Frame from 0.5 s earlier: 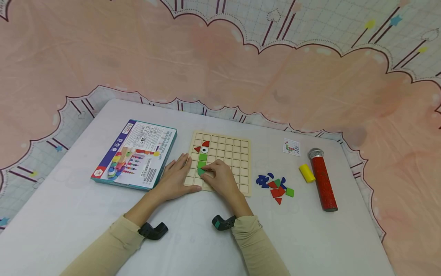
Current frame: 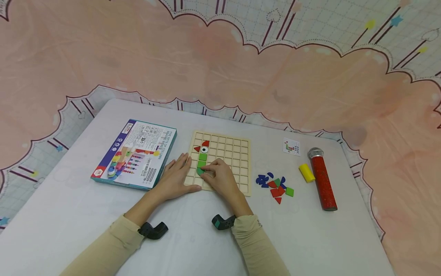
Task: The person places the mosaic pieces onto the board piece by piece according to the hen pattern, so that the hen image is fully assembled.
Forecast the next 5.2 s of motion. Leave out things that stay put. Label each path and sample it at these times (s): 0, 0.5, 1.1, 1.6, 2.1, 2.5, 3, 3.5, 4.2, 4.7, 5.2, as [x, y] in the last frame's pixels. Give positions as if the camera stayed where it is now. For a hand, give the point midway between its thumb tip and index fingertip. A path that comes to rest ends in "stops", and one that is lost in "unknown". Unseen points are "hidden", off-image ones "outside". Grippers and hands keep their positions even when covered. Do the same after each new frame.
light green square tile: [289, 192] [289, 192] [289, 192] [289, 192] [289, 192] [289, 192] [289, 192] [289, 189] [285, 178] [284, 175] [278, 167]
right hand: [197, 172] [197, 172] [197, 172] [198, 172] [199, 172] [241, 160] [281, 183] [281, 185] [280, 177] [278, 175] [273, 166]

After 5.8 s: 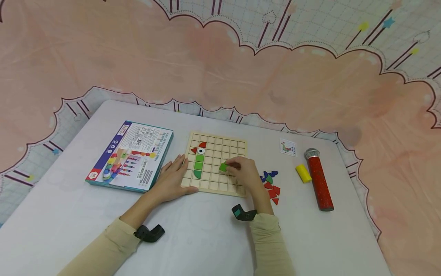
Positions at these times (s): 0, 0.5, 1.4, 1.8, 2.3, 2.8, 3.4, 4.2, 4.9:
light green square tile: [223, 167] [207, 174] stops
dark green quarter-circle tile: [269, 179] [269, 179] [269, 179] [269, 179] [269, 179] [270, 178] [270, 176] [270, 172] [229, 169]
right hand: [221, 166] [204, 173] [203, 174] [203, 174] [223, 165] [263, 173] [264, 176] [264, 173] [225, 170]

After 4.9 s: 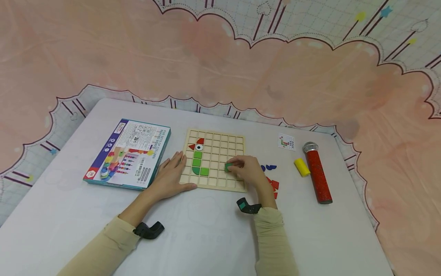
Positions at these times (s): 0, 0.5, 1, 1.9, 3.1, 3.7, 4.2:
dark green quarter-circle tile: [227, 166] [215, 172] stops
red triangle tile: [276, 195] [276, 195] [276, 195] hidden [260, 176] stops
right hand: [223, 166] [210, 171] [208, 172] [241, 168] [255, 176] stops

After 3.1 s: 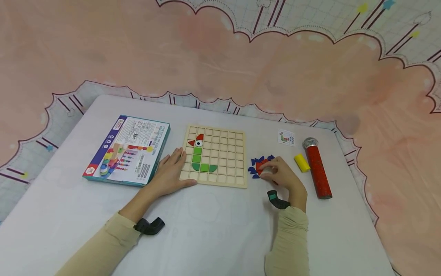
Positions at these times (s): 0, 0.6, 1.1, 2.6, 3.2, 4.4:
red triangle tile: [260, 172] [260, 172] [260, 172] [242, 161] [211, 171] [203, 178]
right hand: [255, 172] [253, 173] [255, 173] [236, 163] [207, 170] [198, 176]

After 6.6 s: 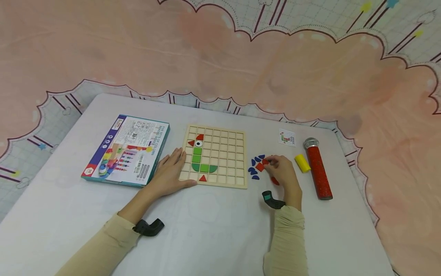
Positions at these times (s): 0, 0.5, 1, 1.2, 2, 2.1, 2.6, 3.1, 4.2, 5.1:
red quarter-circle tile: [265, 162] [266, 162] [258, 158] [237, 156] [205, 160] stops
right hand: [260, 163] [260, 164] [252, 155] [234, 154] [203, 158] [203, 158] [203, 158] [202, 158] [224, 151] [255, 167]

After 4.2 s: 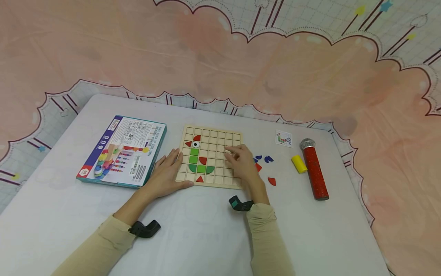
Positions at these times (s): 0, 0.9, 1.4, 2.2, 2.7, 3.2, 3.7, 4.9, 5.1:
red square tile: [258, 167] [257, 166] [257, 166] [231, 158] [214, 160] [211, 161] stops
right hand: [221, 152] [252, 168] [253, 167] [229, 156] [213, 158] [210, 159] stops

